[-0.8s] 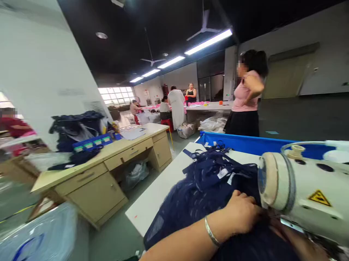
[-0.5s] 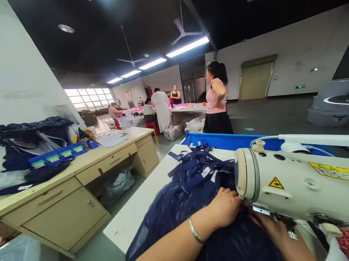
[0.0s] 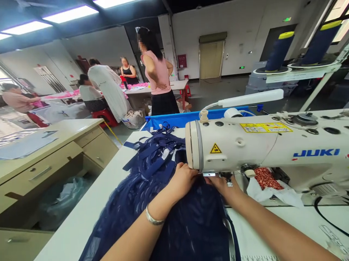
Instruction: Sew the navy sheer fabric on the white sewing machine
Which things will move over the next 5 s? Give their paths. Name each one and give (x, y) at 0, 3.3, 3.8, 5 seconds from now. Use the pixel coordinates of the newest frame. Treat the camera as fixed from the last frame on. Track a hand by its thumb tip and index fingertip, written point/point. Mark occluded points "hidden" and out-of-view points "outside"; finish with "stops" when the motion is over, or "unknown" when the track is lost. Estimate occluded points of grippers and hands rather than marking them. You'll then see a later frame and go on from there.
left hand: (196, 176)/(201, 177) (191, 184)/(204, 177) (191, 186)/(205, 181) (193, 184)/(207, 180)

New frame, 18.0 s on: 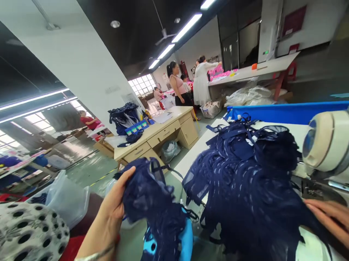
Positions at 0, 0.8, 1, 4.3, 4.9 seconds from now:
bundle of navy sheer fabric pieces: hidden (253, 203) (247, 193) hidden (276, 176)

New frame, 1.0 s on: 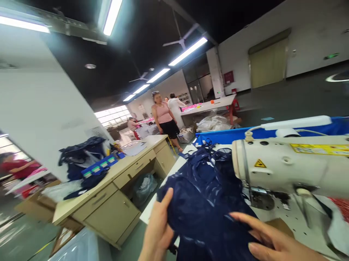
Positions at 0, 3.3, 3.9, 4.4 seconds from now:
bundle of navy sheer fabric pieces: (204, 217) hidden (233, 192) (234, 194)

